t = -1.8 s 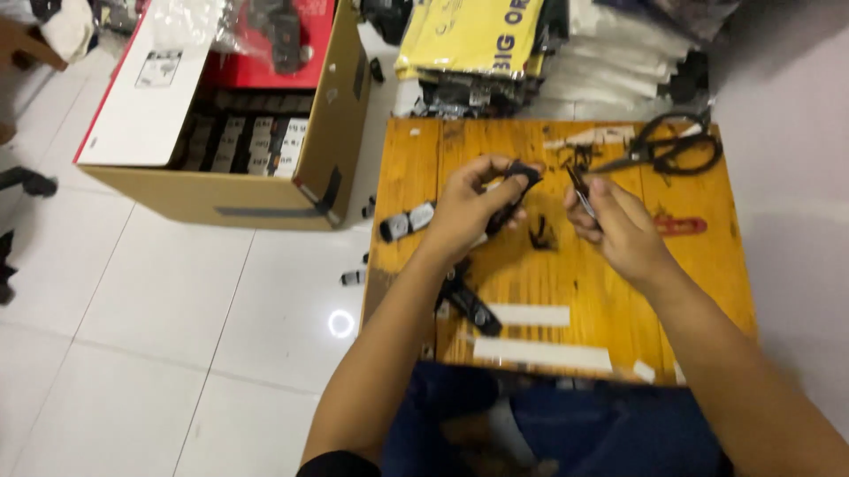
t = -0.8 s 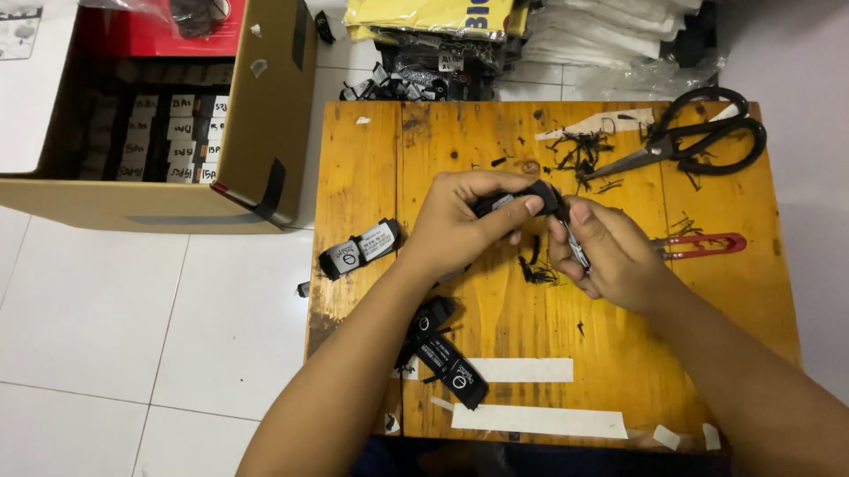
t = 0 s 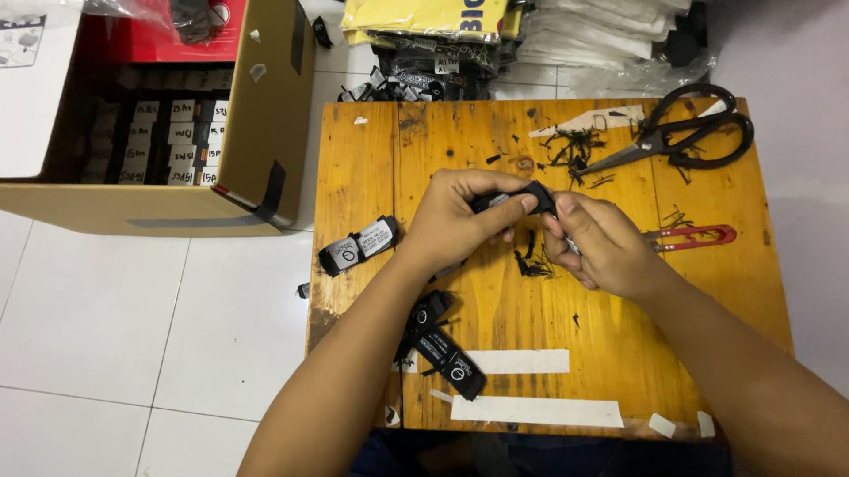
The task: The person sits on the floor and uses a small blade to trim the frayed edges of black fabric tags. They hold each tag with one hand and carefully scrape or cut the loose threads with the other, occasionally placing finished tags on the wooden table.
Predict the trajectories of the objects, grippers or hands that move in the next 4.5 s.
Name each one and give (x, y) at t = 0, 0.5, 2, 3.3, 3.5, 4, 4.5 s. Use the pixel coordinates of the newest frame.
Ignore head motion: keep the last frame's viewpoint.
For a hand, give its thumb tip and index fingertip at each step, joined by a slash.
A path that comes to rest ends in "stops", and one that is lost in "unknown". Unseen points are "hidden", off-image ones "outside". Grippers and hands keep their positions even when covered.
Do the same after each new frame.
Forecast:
small metal thread snips: (566, 235) (568, 237) (594, 190) (597, 208) (598, 201) (601, 192) (569, 217)
left hand: (527, 203)/(532, 185) (528, 206)/(534, 190) (554, 221)/(546, 178) (536, 211)/(529, 175) (539, 207)/(534, 193) (541, 209)/(545, 202) (533, 204)/(534, 190)
right hand: (566, 196)/(557, 241) (565, 195)/(556, 242) (547, 209)/(556, 180) (549, 193)/(554, 191) (551, 197)/(555, 194) (554, 190)/(558, 180) (562, 186)/(553, 225)

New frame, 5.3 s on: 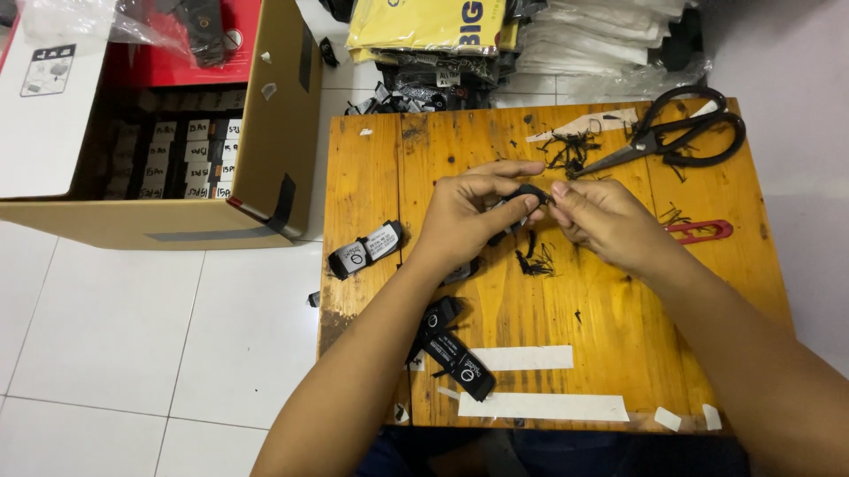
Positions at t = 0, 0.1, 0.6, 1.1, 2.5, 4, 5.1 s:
small metal thread snips: (565, 213) (566, 213) (566, 211) (563, 209) (564, 212) (561, 214) (589, 178)
right hand: (556, 182)/(562, 226) (555, 183)/(561, 225) (558, 185)/(565, 225) (557, 181)/(566, 225) (554, 183)/(562, 229) (549, 186)/(567, 233) (576, 173)/(559, 188)

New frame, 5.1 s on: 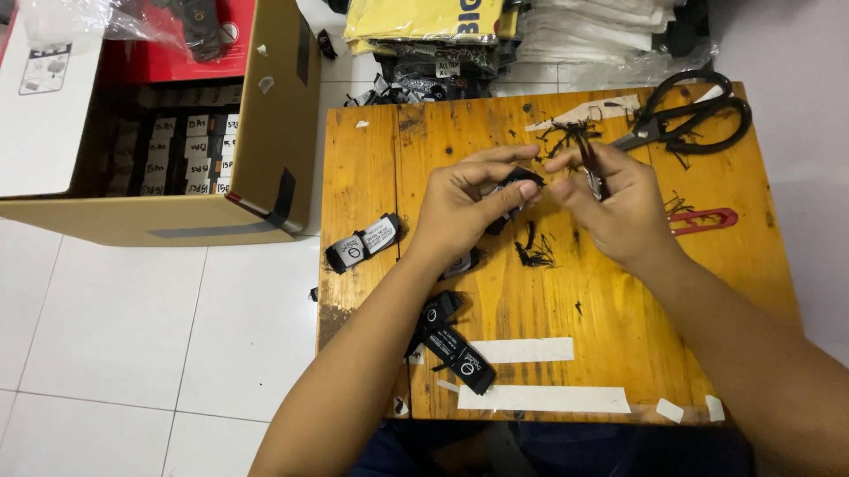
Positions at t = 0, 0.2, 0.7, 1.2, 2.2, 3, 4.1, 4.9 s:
small metal thread snips: (590, 167) (588, 181) (599, 189) (591, 182) (588, 187) (567, 189) (561, 203) (560, 204)
left hand: (532, 186)/(529, 170) (536, 181)/(542, 172) (525, 184)/(533, 145) (531, 194)/(529, 156) (530, 195)/(527, 182) (530, 190)/(525, 172) (531, 200)/(533, 195) (532, 204)/(535, 199)
right hand: (576, 162)/(560, 178) (537, 191)/(544, 174) (543, 194)/(550, 179) (543, 183)/(547, 172) (542, 186)/(547, 179) (571, 161)/(547, 198) (553, 182)/(551, 222) (550, 184)/(552, 226)

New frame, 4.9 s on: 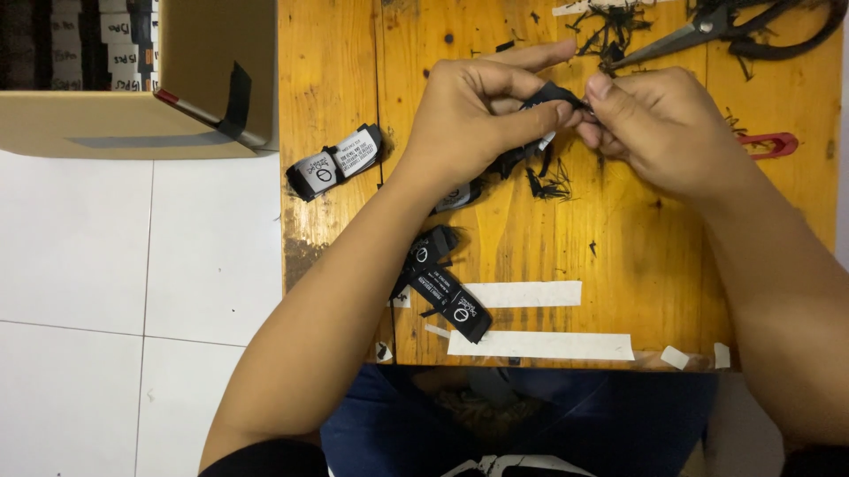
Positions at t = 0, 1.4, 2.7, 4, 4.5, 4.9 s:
bundle of black fabric tags: (537, 118) (543, 122) (545, 91) (537, 120) stops
small metal thread snips: (594, 115) (595, 120) (641, 84) (602, 83) (591, 101) (589, 101)
left hand: (566, 113)/(570, 106) (574, 118)/(573, 116) (551, 97)/(555, 41) (557, 103)/(565, 97) (557, 97)/(564, 98) (554, 88)/(565, 92)
right hand: (586, 87)/(578, 145) (581, 85)/(590, 153) (570, 83)/(592, 65) (615, 62)/(592, 123) (592, 80)/(586, 140) (590, 77)/(585, 139)

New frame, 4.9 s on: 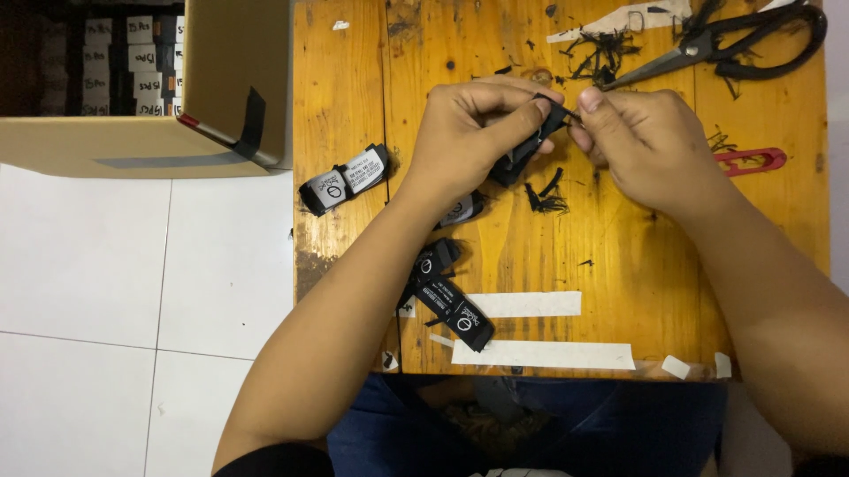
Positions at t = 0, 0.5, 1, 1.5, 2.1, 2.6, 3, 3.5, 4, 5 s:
right hand: (582, 99)/(580, 156) (582, 97)/(582, 158) (583, 95)/(587, 156) (583, 92)/(587, 154) (579, 97)/(579, 152) (578, 96)/(581, 153) (578, 96)/(585, 155) (578, 96)/(584, 156) (579, 96)/(585, 156) (577, 98)/(598, 161)

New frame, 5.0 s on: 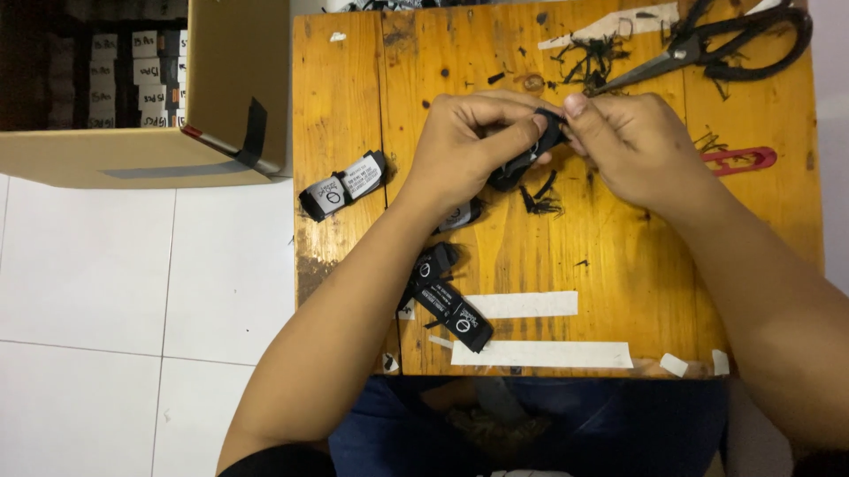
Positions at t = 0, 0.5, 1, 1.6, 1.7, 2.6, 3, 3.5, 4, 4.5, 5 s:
bundle of black fabric tags: (527, 148) (528, 145) (529, 143) (530, 141) (528, 143) (526, 134) (521, 130) (521, 131) (528, 138) stops
small metal thread snips: (572, 130) (580, 105) (613, 106) (621, 95) (615, 99) (641, 86) (574, 109) (573, 112) (570, 119) stops
left hand: (543, 125)/(557, 121) (543, 124)/(554, 118) (556, 132)/(558, 128) (556, 135)/(555, 125) (554, 133)/(552, 124) (540, 114)/(537, 111) (536, 108)/(533, 103) (537, 110)/(535, 108) (548, 126)/(549, 117) (549, 126)/(551, 118) (553, 128)/(550, 125)
right hand: (568, 102)/(590, 163) (592, 79)/(586, 145) (552, 120)/(555, 113) (559, 109)/(563, 112) (558, 116)/(568, 128) (662, 54)/(605, 89) (580, 88)/(574, 146) (577, 88)/(578, 154) (574, 93)/(574, 154) stops

